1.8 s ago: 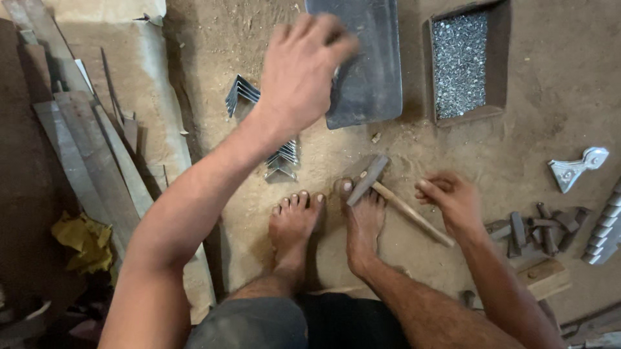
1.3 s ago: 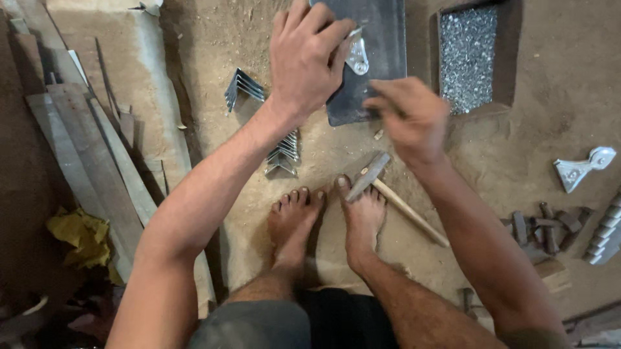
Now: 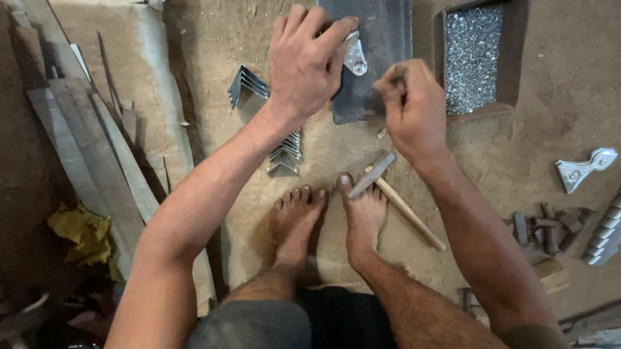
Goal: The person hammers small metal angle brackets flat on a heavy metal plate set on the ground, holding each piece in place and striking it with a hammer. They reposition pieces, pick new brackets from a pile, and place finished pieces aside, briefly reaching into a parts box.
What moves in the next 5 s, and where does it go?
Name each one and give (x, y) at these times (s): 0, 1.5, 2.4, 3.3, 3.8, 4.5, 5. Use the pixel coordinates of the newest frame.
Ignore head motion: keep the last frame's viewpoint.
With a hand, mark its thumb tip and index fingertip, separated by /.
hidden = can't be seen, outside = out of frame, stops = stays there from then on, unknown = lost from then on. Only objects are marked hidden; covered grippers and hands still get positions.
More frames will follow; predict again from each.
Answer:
wooden-handled hammer: (392, 196) (443, 148) (579, 252) (394, 191) (399, 197) (396, 196) (438, 157)
shiny metal corner bracket: (354, 54) (373, 79) (371, 65) (285, 157) hidden hidden hidden
shiny metal corner bracket: hidden hidden hidden hidden hidden (362, 52) (360, 87)
left hand: (345, 43)/(353, 21) (357, 67)/(375, 45) (361, 50)/(375, 31) (283, 155)/(292, 135) outside (362, 37)/(362, 20) (356, 75)/(365, 58)
right hand: (375, 82)/(388, 82) (438, 187)/(445, 183) (439, 178)/(456, 176) (421, 190)/(423, 184) (373, 109)/(378, 96) (404, 225)/(411, 216) (428, 190)/(435, 177)

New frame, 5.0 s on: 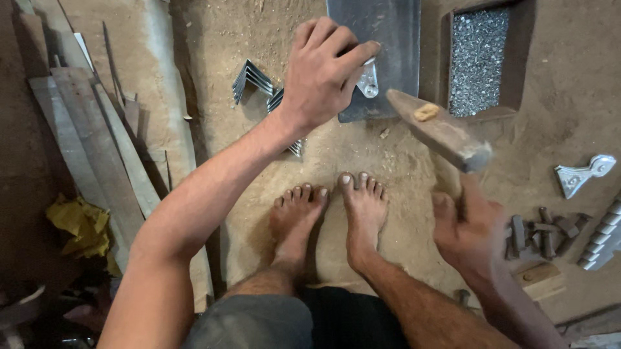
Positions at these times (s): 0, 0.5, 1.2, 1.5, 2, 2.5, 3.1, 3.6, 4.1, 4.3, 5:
wooden-handled hammer: (444, 150) (415, 129) (410, 155) (406, 190) (406, 190) (406, 190) (447, 156) (421, 128) (514, 198) (414, 163) (393, 203)
shiny metal corner bracket: (368, 78) (366, 80) (367, 69) (353, 55) (364, 53) (370, 68) (372, 82) (370, 78) (370, 69) (361, 74) (287, 148)
left hand: (363, 65)/(374, 47) (360, 63)/(374, 48) (366, 59)/(381, 18) (336, 43)/(338, 36) (357, 40)/(361, 15) (365, 59)/(370, 40) (361, 69)/(378, 51) (358, 67)/(374, 51) (364, 55)/(373, 41) (352, 60)/(365, 45) (285, 153)/(292, 130)
right hand: (432, 183)/(440, 171) (422, 179)/(429, 181) (412, 187)/(422, 180) (454, 171)/(452, 165) (387, 115)/(387, 104) (398, 194)/(418, 180) (430, 188)/(441, 171) (425, 181)/(437, 188) (429, 170)/(423, 180) (415, 193)/(425, 195) (465, 113)/(473, 105)

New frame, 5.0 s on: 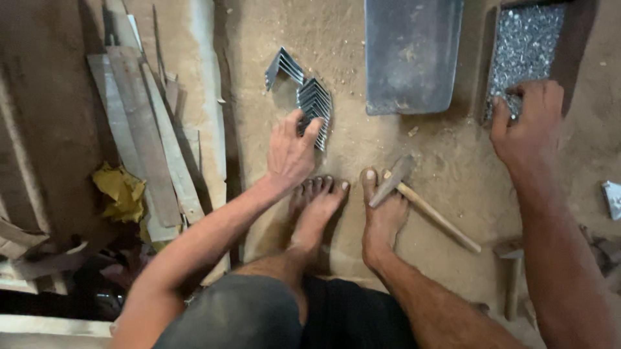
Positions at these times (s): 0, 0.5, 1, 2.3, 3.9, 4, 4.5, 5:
long stack of nested brackets: (314, 109) (301, 104) (296, 155) (304, 169) outside outside hidden hidden
left hand: (310, 139)/(320, 116) (316, 121)/(331, 81) (323, 122)/(342, 88) (326, 130)/(346, 100) outside outside outside (252, 117)/(210, 62)
right hand: (504, 111)/(514, 102) (494, 117)/(509, 100) (408, 74)/(447, 21) (373, 66)/outside unknown

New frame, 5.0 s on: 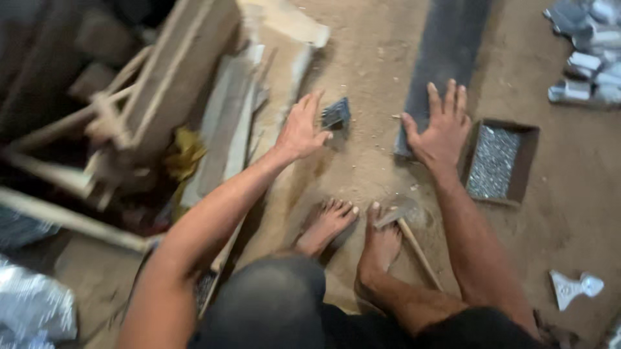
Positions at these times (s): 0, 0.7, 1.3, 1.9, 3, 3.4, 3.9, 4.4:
wooden-handled hammer: (409, 238) (409, 238) (409, 238) (409, 238) (409, 238) (409, 238) (409, 238) (442, 227)
short stack of nested brackets: (336, 114) (453, 114) (453, 103) (373, 105) (373, 91) stops
shiny metal corner bracket: hidden hidden hidden hidden (365, 119) (376, 110) (422, 117) (422, 125)
left hand: (332, 127)/(324, 83) (434, 106)/(452, 80) (434, 113)/(445, 87) (358, 110)/(367, 100) (352, 126)/(362, 106) (371, 106)/(375, 94) (421, 111)/(424, 101) (422, 119)/(429, 110)
right hand: (404, 117)/(434, 85) (457, 119)/(466, 87) (448, 121)/(470, 93) (476, 168)/(486, 151) (491, 185)/(489, 181) (458, 169)/(460, 164) (416, 218)/(421, 209) (435, 250)/(441, 258)

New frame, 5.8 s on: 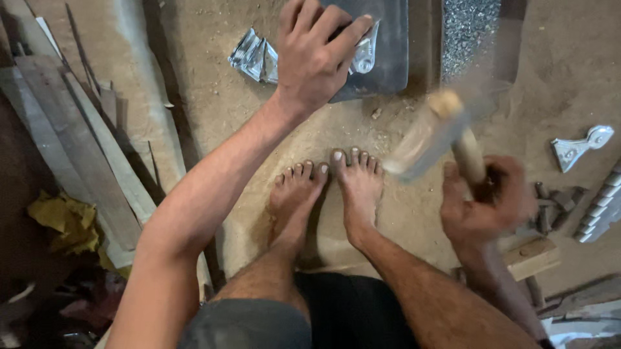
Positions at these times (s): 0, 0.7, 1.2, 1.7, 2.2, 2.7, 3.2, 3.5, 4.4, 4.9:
wooden-handled hammer: (456, 141) (391, 171) (390, 172) (390, 172) (439, 143) (448, 138) (526, 157) (409, 135) (398, 179) (398, 179)
shiny metal corner bracket: (364, 50) (366, 40) (354, 32) (367, 41) (368, 58) (368, 58) (365, 50) (362, 52) (299, 134) (299, 134)
shiny metal corner bracket: hidden hidden hidden hidden hidden hidden hidden hidden (276, 69) (299, 71)
left hand: (350, 40)/(368, 19) (352, 30)/(357, 2) (347, 22)/(348, 2) (362, 31)/(363, 11) (350, 45)/(373, 21) (352, 44)/(371, 23) (358, 34)/(369, 16) (353, 43)/(360, 24) (266, 82)/(269, 53) (290, 89)/(287, 47)
right hand: (441, 163)/(454, 162) (420, 184)/(420, 186) (395, 102)/(400, 96) (404, 156)/(409, 142) (437, 190)/(447, 179) (429, 161)/(442, 155) (430, 172)/(443, 166) (408, 169)/(422, 174) (411, 159)/(413, 148) (383, 103)/(393, 85)

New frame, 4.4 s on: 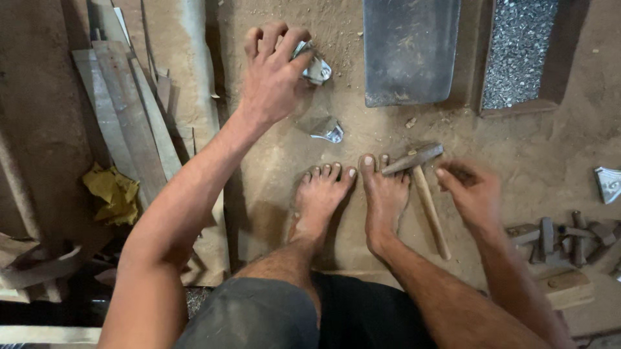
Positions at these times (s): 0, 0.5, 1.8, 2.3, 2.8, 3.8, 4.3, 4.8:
wooden-handled hammer: (425, 190) (425, 190) (454, 116) (473, 145) (474, 158) (426, 195) (426, 195) (428, 187)
shiny metal corner bracket: (317, 70) (342, 73) (406, 56) (406, 58) (408, 57) (417, 43) (400, 52) (415, 61)
left hand: (306, 82)/(312, 54) (331, 88)/(334, 49) (389, 50)/(411, 31) (390, 51)/(411, 33) (399, 46)/(414, 31) (399, 29)/(407, 3) (385, 38)/(399, 22) (408, 52)/(416, 36)
right hand: (440, 171)/(442, 160) (418, 111)/(430, 95) (457, 170)/(462, 167) (466, 180)/(472, 183) (454, 191)/(467, 184) (451, 187)/(453, 183) (422, 105)/(436, 89) (433, 214)/(445, 204)

